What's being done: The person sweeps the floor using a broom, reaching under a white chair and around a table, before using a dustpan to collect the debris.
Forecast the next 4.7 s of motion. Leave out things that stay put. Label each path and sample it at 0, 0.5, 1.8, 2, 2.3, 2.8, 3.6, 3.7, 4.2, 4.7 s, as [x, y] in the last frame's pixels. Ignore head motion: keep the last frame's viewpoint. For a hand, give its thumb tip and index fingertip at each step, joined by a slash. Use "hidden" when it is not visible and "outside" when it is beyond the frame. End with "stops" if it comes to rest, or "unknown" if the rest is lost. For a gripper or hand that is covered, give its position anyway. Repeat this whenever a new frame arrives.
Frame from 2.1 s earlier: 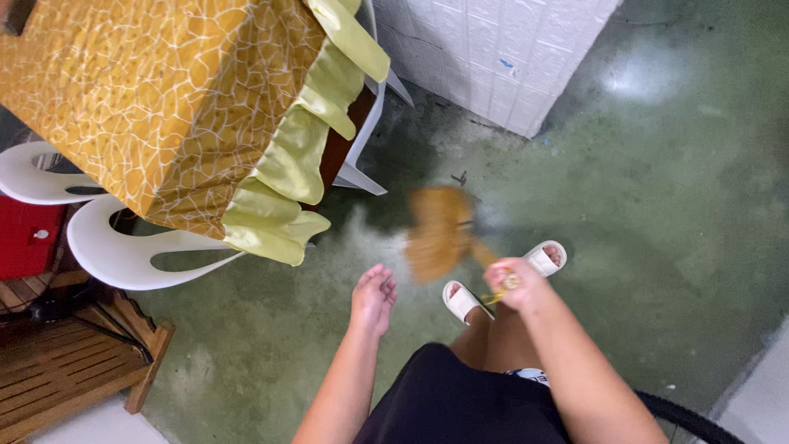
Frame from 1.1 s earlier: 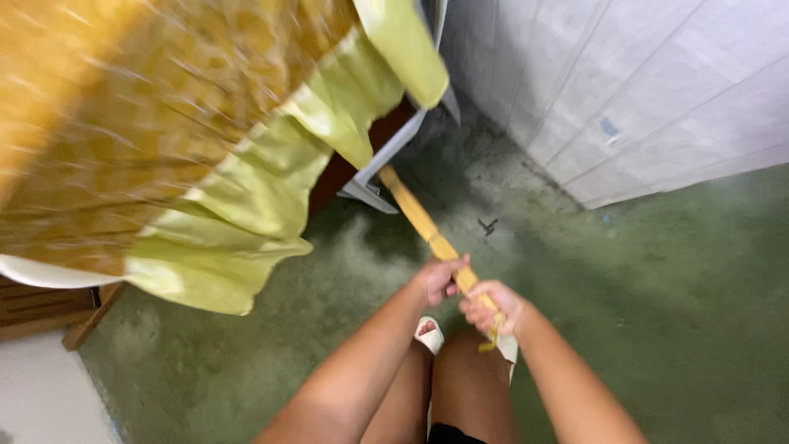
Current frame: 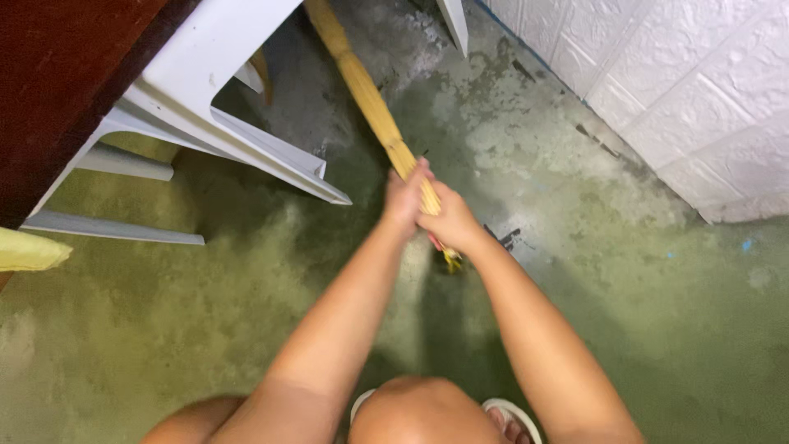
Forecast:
yellow grass broom: [354, 74] [297, 49] [312, 33] [319, 92] [324, 43] [307, 58] [171, 148] [214, 125] [170, 153] [360, 98]
left hand: [423, 161]/[420, 167] [342, 183]/[354, 182] [353, 200]/[365, 197] [330, 206]/[329, 203] [376, 185]/[382, 180] [340, 184]/[353, 167] [309, 225]/[328, 225] [302, 222]/[322, 219] [320, 219]/[343, 213] [327, 168]/[359, 166]
right hand: [416, 216]/[418, 195] [338, 109]/[333, 81] [307, 35]/[304, 39] [332, 180]/[322, 160] [326, 96]/[324, 86] [302, 119]/[305, 110] [218, 291]/[219, 225] [227, 217]/[239, 184] [191, 271]/[202, 257] [398, 192]/[414, 158]

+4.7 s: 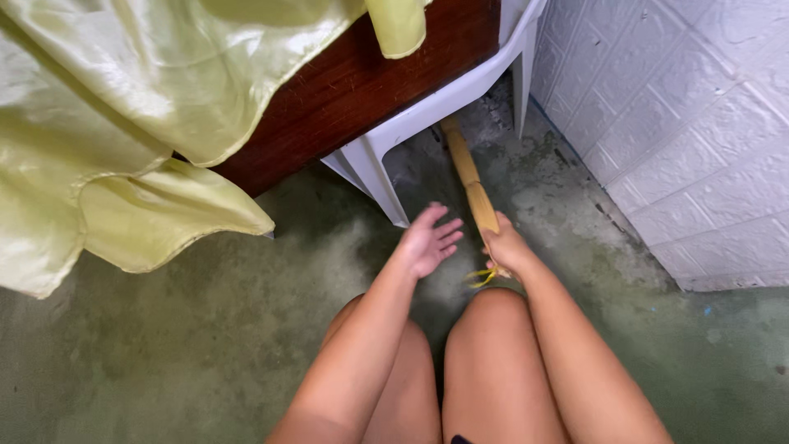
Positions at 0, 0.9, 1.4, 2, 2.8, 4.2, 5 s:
yellow grass broom: [465, 164] [433, 174] [446, 152] outside [579, 199] outside outside
left hand: [434, 205]/[447, 207] [426, 244]/[425, 245] [392, 381]/[390, 371] [293, 430]/[303, 408] outside/[241, 416] outside outside
right hand: [480, 231]/[490, 210] [449, 217]/[454, 195] [470, 221]/[430, 225] [443, 191]/[409, 209] [538, 236]/[538, 250] outside outside

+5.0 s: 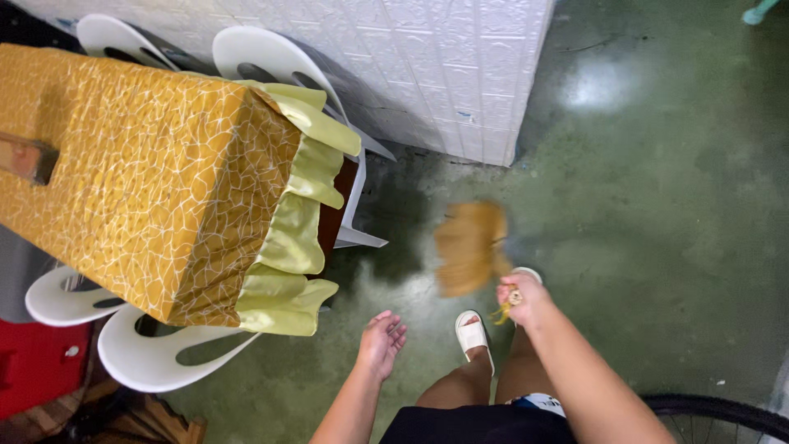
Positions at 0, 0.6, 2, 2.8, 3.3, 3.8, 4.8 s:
yellow grass broom: [497, 257] [479, 278] [558, 174] [465, 197] [427, 217] [554, 187] [722, 129]
left hand: [390, 317]/[390, 311] [465, 283]/[462, 277] [515, 257]/[525, 270] [478, 234]/[478, 239] [465, 232]/[463, 237] [546, 233]/[539, 236] [660, 259]/[651, 207]
right hand: [499, 278]/[504, 281] [517, 330]/[518, 336] [492, 267]/[485, 284] [552, 263]/[536, 257] [561, 255]/[548, 250] [628, 287]/[614, 279] outside

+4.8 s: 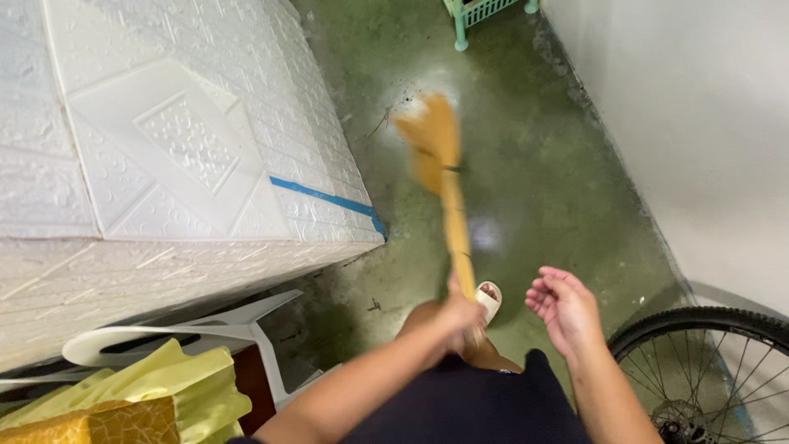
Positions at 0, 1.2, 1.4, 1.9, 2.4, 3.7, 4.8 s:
yellow grass broom: [451, 195] [548, 183] [631, 224] [477, 97] [651, 120] [633, 4] outside
left hand: [480, 309]/[454, 270] [511, 234]/[509, 233] [552, 227]/[549, 224] [493, 112]/[489, 110] [579, 149]/[574, 147] [626, 64]/[617, 64] [638, 65]/[611, 62]
right hand: [547, 278]/[540, 273] [585, 217]/[582, 209] [596, 235]/[592, 229] [604, 211]/[601, 204] [660, 139]/[654, 135] [700, 46]/[687, 46] [693, 13]/[681, 17]

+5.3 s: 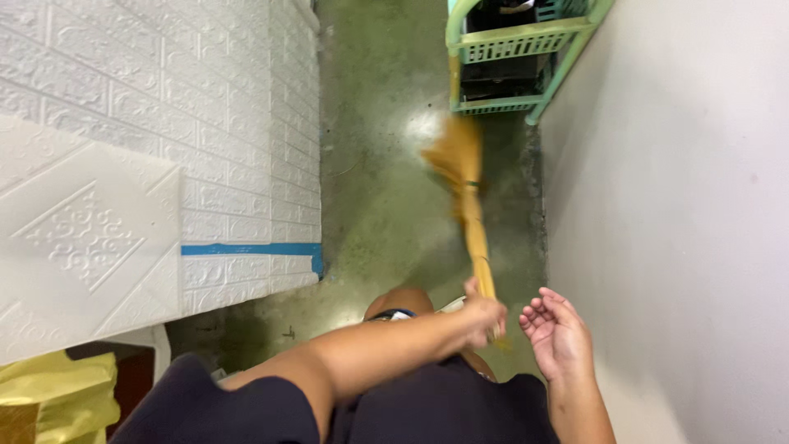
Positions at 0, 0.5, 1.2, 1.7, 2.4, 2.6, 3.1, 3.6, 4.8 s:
yellow grass broom: [471, 207] [453, 216] [441, 207] [368, 108] [366, 157] [339, 99] [278, 106] [303, 188] [317, 34]
left hand: [503, 310]/[482, 281] [446, 230]/[439, 227] [401, 226]/[401, 225] [376, 172]/[367, 154] [368, 176]/[361, 175] [356, 171]/[342, 154] [232, 143]/[241, 143] [254, 142]/[261, 141] [265, 139]/[273, 140]
right hand: [549, 298]/[543, 291] [524, 255]/[517, 252] [429, 188]/[424, 187] [426, 182]/[422, 182] [381, 163]/[378, 162] [369, 156]/[365, 158] [271, 152]/[272, 165] [318, 173]/[322, 172] [335, 90]/[337, 87]

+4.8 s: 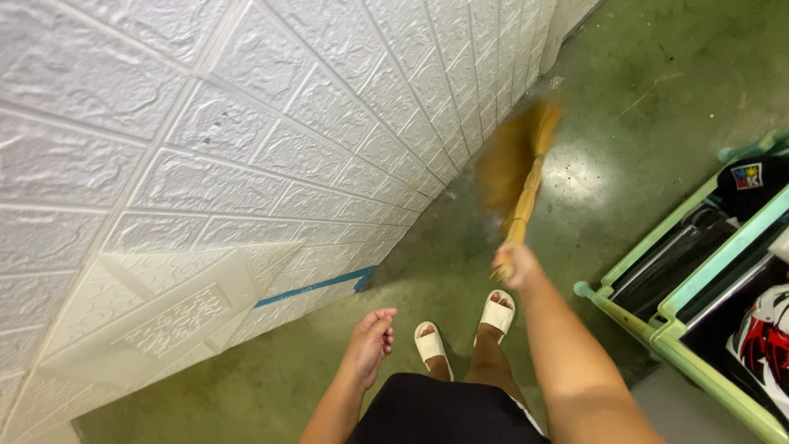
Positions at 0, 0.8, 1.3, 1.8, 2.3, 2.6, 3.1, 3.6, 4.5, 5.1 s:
yellow grass broom: [533, 179] [553, 214] [490, 214] [616, 202] [534, 248] [634, 228] [615, 272] [684, 137] [629, 114] [538, 136]
left hand: [389, 319]/[396, 314] [411, 309]/[416, 304] [435, 300]/[441, 296] [439, 307]/[445, 304] [471, 287]/[476, 284] [460, 291]/[465, 289] [486, 265]/[491, 265] [442, 207]/[448, 207] [458, 184]/[464, 186] [447, 176]/[454, 177]
right hand: [498, 248]/[502, 249] [524, 252]/[530, 251] [470, 352]/[467, 337] [555, 261]/[560, 262] [544, 324]/[538, 319] [580, 269]/[587, 270] [569, 270]/[576, 276] [588, 216]/[593, 219] [518, 207]/[508, 213] [532, 168]/[535, 173]

